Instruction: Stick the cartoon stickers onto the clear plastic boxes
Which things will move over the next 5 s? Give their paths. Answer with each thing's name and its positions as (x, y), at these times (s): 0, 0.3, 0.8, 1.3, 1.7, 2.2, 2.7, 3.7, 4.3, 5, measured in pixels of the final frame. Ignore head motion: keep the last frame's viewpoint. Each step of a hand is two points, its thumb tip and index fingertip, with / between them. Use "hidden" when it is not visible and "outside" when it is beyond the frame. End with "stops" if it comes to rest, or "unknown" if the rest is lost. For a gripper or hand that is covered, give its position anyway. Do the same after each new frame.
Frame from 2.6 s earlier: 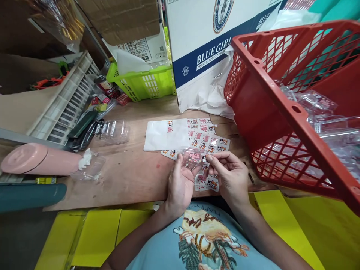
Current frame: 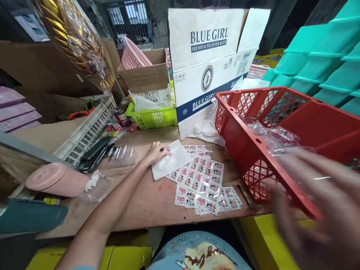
clear plastic box: (273, 178) (315, 175) (315, 175) (315, 175) (315, 175) (315, 175) hidden hidden hidden hidden
clear plastic box: (98, 187) (98, 187) (98, 187) (98, 187) (98, 187) (98, 187) (96, 183) (170, 176) (180, 180) (180, 179)
nearly empty white sticker backing sheet: (172, 159) (181, 180) (192, 177) (189, 176) (179, 170) stops
cartoon sticker: (169, 151) (179, 165) (185, 162) (207, 158) (195, 161) (185, 164) (203, 159) (184, 147) (180, 180) (180, 178)
left hand: (172, 153)/(166, 152) (176, 165)/(175, 157) (183, 165)/(186, 167) (178, 164)/(179, 164) (181, 152)/(202, 161) (181, 159)/(176, 153) (112, 178)/(98, 166) (166, 177)/(169, 171) (181, 183)/(179, 177) (181, 183)/(179, 175)

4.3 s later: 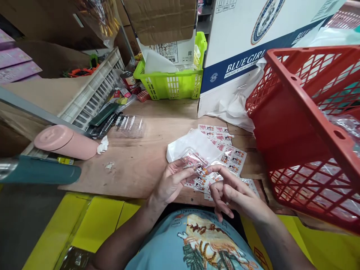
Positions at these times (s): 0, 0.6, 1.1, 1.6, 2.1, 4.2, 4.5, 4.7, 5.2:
nearly empty white sticker backing sheet: (193, 148) (193, 148) (193, 148) (193, 148) (193, 148) hidden (248, 109) (253, 104) hidden
full cartoon sticker sheet: (228, 159) (228, 159) (228, 159) (228, 159) (228, 159) (228, 159) (228, 159) (228, 159) (196, 160)
left hand: (196, 171)/(194, 162) (196, 170)/(195, 160) (196, 169)/(197, 159) (195, 170)/(196, 160) (191, 163)/(194, 163) unknown
right hand: (222, 186)/(208, 174) (217, 183)/(205, 168) (213, 183)/(205, 169) (209, 182)/(204, 171) (204, 181)/(203, 175) unknown

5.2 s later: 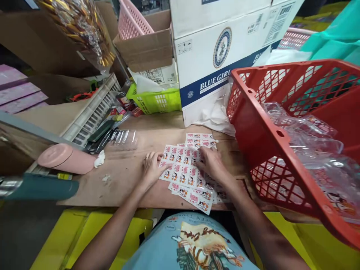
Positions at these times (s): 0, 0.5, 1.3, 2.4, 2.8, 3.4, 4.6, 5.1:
clear plastic box: (131, 140) (131, 140) (131, 140) (131, 140) (131, 140) (131, 140) (134, 140) (144, 143)
clear plastic box: (121, 139) (121, 139) (121, 139) (121, 139) (121, 139) (121, 139) (120, 141) (124, 146)
full cartoon sticker sheet: (183, 165) (178, 163) (179, 160) (189, 149) (200, 148) (169, 158) stops
cartoon sticker: hidden hidden (172, 150) (185, 140) (201, 125) (176, 152) (149, 116) (153, 123)
left hand: (171, 163)/(165, 157) (171, 160)/(165, 148) (172, 153)/(174, 152) (181, 151)/(177, 142) (195, 169)/(197, 161) (167, 148)/(173, 144) (132, 143)/(133, 136) (129, 151)/(132, 139)
right hand: (197, 160)/(198, 153) (170, 149)/(174, 151) (173, 152)/(172, 154) (191, 140)/(191, 143) (209, 128)/(208, 128) (186, 159)/(183, 153) (148, 155)/(154, 125) (144, 150)/(156, 118)

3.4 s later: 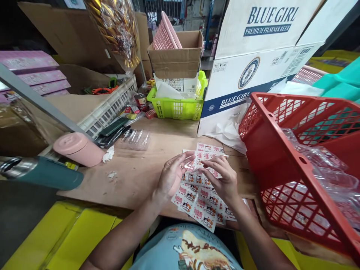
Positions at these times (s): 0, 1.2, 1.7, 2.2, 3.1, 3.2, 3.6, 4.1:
clear plastic box: (144, 140) (146, 141) (154, 146) (167, 157) (191, 173) stops
clear plastic box: (135, 138) (135, 140) (137, 145) (149, 143) stops
cartoon sticker: (194, 161) (171, 121) (171, 128) (188, 123) (192, 177) stops
left hand: (186, 156)/(191, 153) (146, 144)/(148, 137) (140, 151)/(146, 140) (174, 165)/(180, 166) (195, 182)/(197, 177) (195, 182)/(198, 177) (195, 182)/(198, 175) (195, 183)/(197, 175)
right hand: (203, 169)/(201, 163) (163, 159)/(174, 130) (158, 153)/(175, 124) (178, 158)/(191, 130) (222, 193)/(199, 184) (221, 192)/(198, 183) (216, 191)/(198, 183) (214, 190)/(196, 182)

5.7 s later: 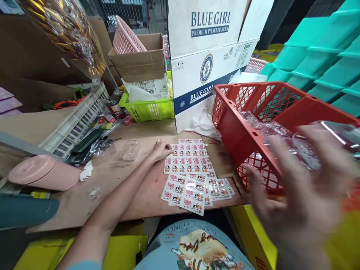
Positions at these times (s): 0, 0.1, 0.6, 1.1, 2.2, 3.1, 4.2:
clear plastic box: (336, 139) (328, 152) hidden hidden hidden hidden hidden
clear plastic box: (130, 150) (130, 150) (130, 150) (130, 150) (130, 150) (130, 150) (172, 157)
full cartoon sticker sheet: (186, 158) (185, 159) (188, 165) (192, 162) (185, 154) (177, 150) (177, 150)
cartoon sticker: hidden hidden (174, 147) (173, 152) (192, 142) (180, 153) (190, 130)
left hand: (174, 152)/(171, 151) (174, 153)/(172, 149) (173, 153)/(172, 151) (174, 153)/(174, 153) (168, 153)/(164, 154) (182, 158)/(184, 158) (166, 158)/(172, 155)
right hand: (247, 170)/(270, 142) (206, 158)/(198, 140) (178, 149)/(178, 147) (177, 154)/(174, 152) (198, 139)/(195, 144) (181, 166)/(180, 152) (176, 156)/(194, 132)

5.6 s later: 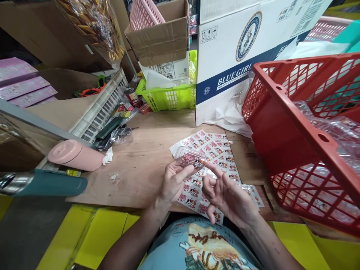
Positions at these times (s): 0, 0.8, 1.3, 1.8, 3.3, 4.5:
clear plastic box: (190, 160) (187, 160) (202, 165) outside hidden hidden
full cartoon sticker sheet: (194, 148) (194, 148) (194, 148) (193, 148) (201, 159) (201, 161)
cartoon sticker: (192, 162) (193, 162) (207, 172) hidden hidden hidden
left hand: (196, 167)/(196, 160) (191, 161)/(194, 160) (196, 173)/(201, 171) (189, 148)/(185, 144) (190, 156)/(193, 154) (190, 156)/(190, 155)
right hand: (222, 174)/(204, 164) (205, 181)/(204, 160) (208, 188)/(224, 152) (259, 186)/(279, 152) (192, 150)/(191, 153) (194, 152)/(193, 155)

